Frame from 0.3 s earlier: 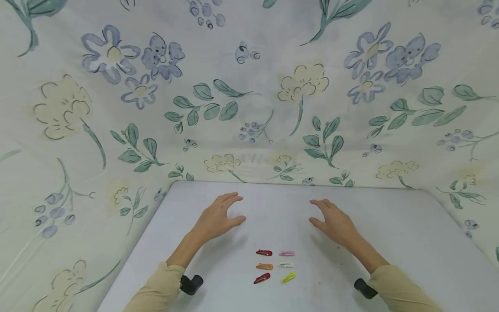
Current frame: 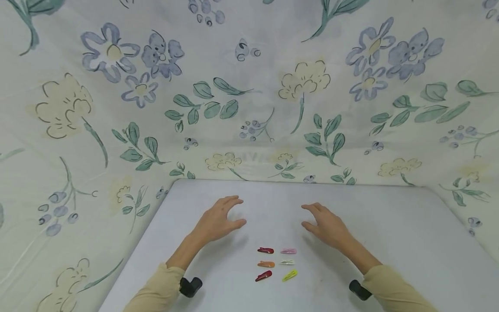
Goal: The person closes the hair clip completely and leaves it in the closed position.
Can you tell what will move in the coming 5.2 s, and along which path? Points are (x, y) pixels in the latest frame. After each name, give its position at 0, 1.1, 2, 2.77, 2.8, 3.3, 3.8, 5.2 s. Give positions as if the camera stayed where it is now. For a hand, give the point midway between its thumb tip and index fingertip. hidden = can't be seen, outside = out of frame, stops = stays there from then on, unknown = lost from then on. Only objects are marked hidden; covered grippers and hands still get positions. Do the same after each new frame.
dark red hair clip: (266, 250) (266, 250) (266, 250) (268, 252) (268, 252) (267, 248) (274, 235) (285, 209)
left hand: (232, 210) (245, 236) (250, 246) (250, 250) (250, 250) (251, 246) (257, 234) (269, 208)
right hand: (289, 214) (267, 238) (259, 249) (259, 252) (259, 252) (260, 248) (265, 234) (277, 207)

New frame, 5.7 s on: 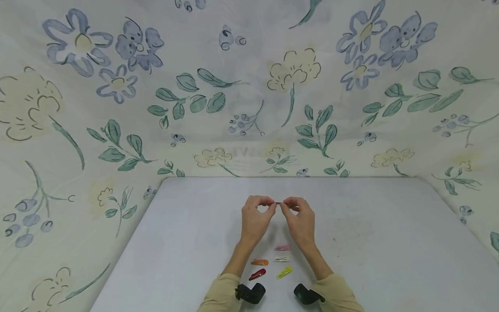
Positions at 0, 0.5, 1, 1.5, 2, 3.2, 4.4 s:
dark red hair clip: (278, 203) (278, 203) (275, 203) (271, 200) (266, 196) (261, 206) (263, 209)
left hand: (262, 203) (262, 204) (259, 203) (254, 201) (250, 197) (241, 206) (244, 202)
right hand: (270, 202) (270, 202) (267, 202) (262, 202) (256, 196) (253, 206) (260, 204)

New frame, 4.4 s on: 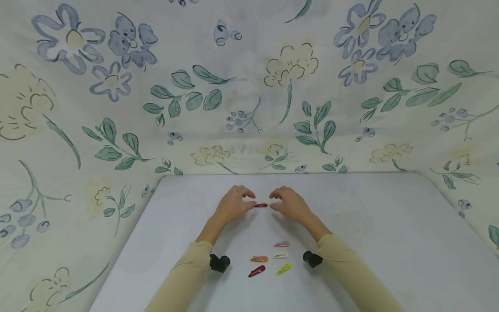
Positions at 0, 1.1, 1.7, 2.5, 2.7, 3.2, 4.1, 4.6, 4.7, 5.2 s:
pink hair clip: (282, 244) (282, 244) (282, 244) (283, 246) (283, 247) (283, 247) (284, 244) (284, 240) (284, 238) (283, 228)
left hand: (242, 200) (259, 226) (266, 242) (267, 247) (267, 247) (267, 246) (268, 243) (268, 239) (268, 237) (266, 226)
right hand: (258, 202) (273, 227) (276, 239) (274, 245) (274, 245) (273, 245) (276, 245) (275, 240) (274, 238) (273, 228)

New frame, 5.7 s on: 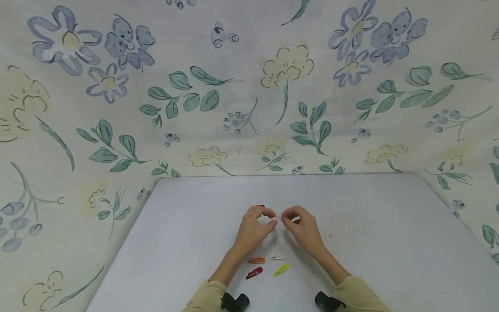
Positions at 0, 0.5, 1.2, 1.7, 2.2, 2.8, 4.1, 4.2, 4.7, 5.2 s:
pink hair clip: (278, 218) (277, 212) (278, 209) (278, 209) (277, 208) (277, 208) (273, 202) (274, 199) (277, 196) (277, 204)
left hand: (263, 217) (261, 211) (262, 209) (262, 208) (261, 208) (261, 208) (257, 201) (257, 199) (260, 196) (261, 203)
right hand: (269, 215) (268, 210) (269, 208) (270, 207) (268, 207) (268, 207) (264, 202) (265, 200) (267, 197) (268, 203)

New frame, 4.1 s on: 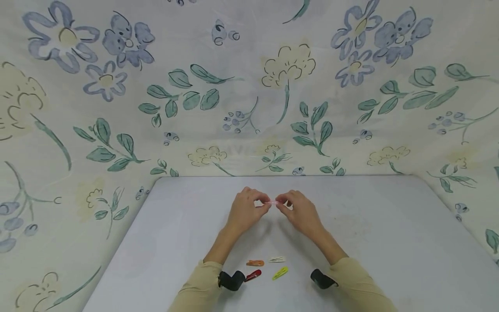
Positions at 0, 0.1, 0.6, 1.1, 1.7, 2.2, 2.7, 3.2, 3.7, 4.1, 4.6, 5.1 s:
left hand: (257, 202) (257, 200) (260, 197) (261, 203) (260, 206) (260, 205) (258, 205) (250, 204) (247, 213) (239, 223) (236, 242) (235, 254)
right hand: (264, 203) (265, 201) (268, 198) (269, 203) (269, 206) (270, 206) (269, 207) (269, 208) (266, 214) (263, 223) (258, 236) (248, 252)

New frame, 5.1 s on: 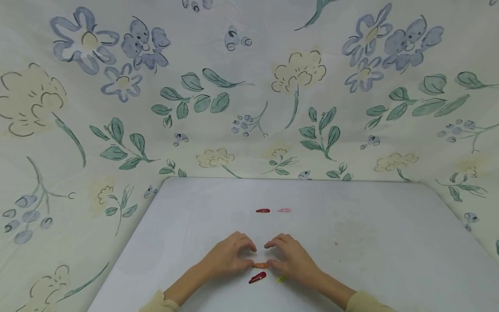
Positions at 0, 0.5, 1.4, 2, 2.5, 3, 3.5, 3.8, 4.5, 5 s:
orange hair clip: (260, 265) (259, 269) (260, 266) (267, 254) (273, 240) (279, 224) (283, 215) stops
left hand: (241, 255) (241, 262) (241, 262) (250, 254) (255, 238) (262, 223) (267, 213) stops
right hand: (254, 253) (252, 262) (254, 262) (260, 251) (265, 238) (271, 222) (275, 213) stops

